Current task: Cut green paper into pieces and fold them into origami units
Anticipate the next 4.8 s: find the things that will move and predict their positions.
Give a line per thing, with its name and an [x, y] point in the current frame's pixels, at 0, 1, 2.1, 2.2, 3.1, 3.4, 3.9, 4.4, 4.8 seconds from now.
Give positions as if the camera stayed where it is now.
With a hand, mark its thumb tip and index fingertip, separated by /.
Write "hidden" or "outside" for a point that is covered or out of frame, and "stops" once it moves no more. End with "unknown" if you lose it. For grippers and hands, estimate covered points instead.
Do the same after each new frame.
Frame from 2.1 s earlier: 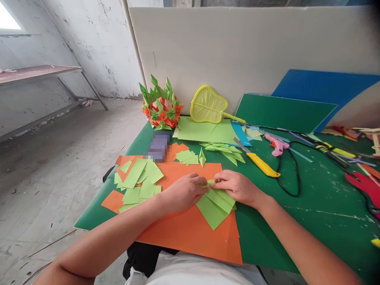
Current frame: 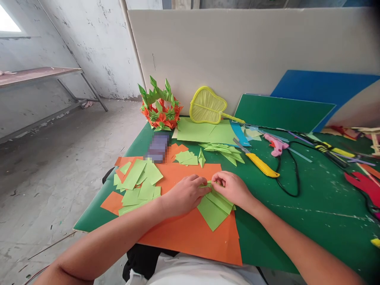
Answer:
right hand: [214, 183]/[215, 186] [213, 188]/[212, 193] [214, 189]/[211, 192] [214, 189]/[212, 192] [214, 189]/[212, 193] [214, 189]/[213, 193] [217, 193]/[218, 196] [224, 189]/[222, 190] [214, 196]/[209, 194]

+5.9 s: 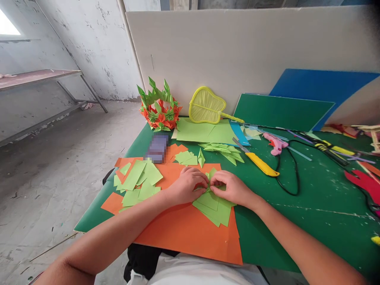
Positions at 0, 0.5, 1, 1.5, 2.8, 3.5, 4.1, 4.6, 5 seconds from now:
left hand: [206, 189]/[206, 190] [207, 193]/[205, 192] [203, 195]/[201, 198] [204, 195]/[205, 198] [202, 196]/[205, 199] [204, 202]/[211, 200] [207, 208]/[215, 198] [208, 208]/[218, 199] [207, 207]/[216, 201]
right hand: [212, 186]/[215, 189] [212, 187]/[215, 189] [211, 187]/[214, 188] [211, 187]/[214, 188] [217, 175]/[206, 173] [224, 181]/[213, 184] [218, 174]/[213, 169] [212, 177]/[208, 176] [212, 177]/[209, 179]

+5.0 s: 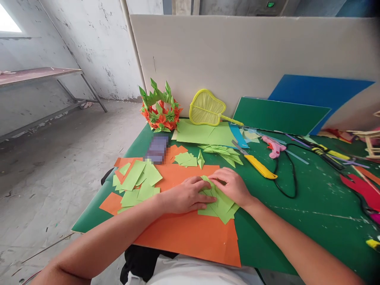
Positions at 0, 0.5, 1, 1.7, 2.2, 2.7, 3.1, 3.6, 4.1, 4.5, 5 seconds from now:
small green origami paper: [208, 187] [209, 188] [209, 188] [208, 188] [209, 190] [208, 190] [211, 185] [210, 182] [209, 179] stops
left hand: [207, 208]/[216, 202] [206, 209]/[215, 198] [202, 199]/[207, 194] [203, 199]/[207, 195] [203, 193]/[209, 183] [202, 192]/[207, 184] [203, 189]/[205, 183] [201, 185]/[205, 188] [197, 186]/[203, 190] [197, 185]/[203, 190] [194, 184]/[203, 192]
right hand: [212, 178]/[209, 180] [212, 180]/[208, 183] [212, 181]/[208, 184] [212, 181]/[208, 184] [214, 180]/[207, 183] [219, 180]/[212, 185] [212, 192]/[208, 179] [219, 180]/[208, 183] [212, 191]/[211, 192] [211, 195]/[210, 192] [211, 200]/[209, 194]

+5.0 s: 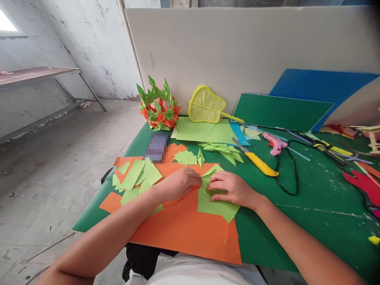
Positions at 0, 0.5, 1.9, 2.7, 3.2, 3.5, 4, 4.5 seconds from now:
left hand: [193, 183]/[202, 191] [195, 188]/[201, 194] [191, 196]/[204, 201] [191, 192]/[203, 197] [191, 195]/[202, 200] stops
right hand: [210, 198]/[209, 193] [209, 193]/[210, 196] [205, 188]/[209, 190] [213, 195]/[207, 195] stops

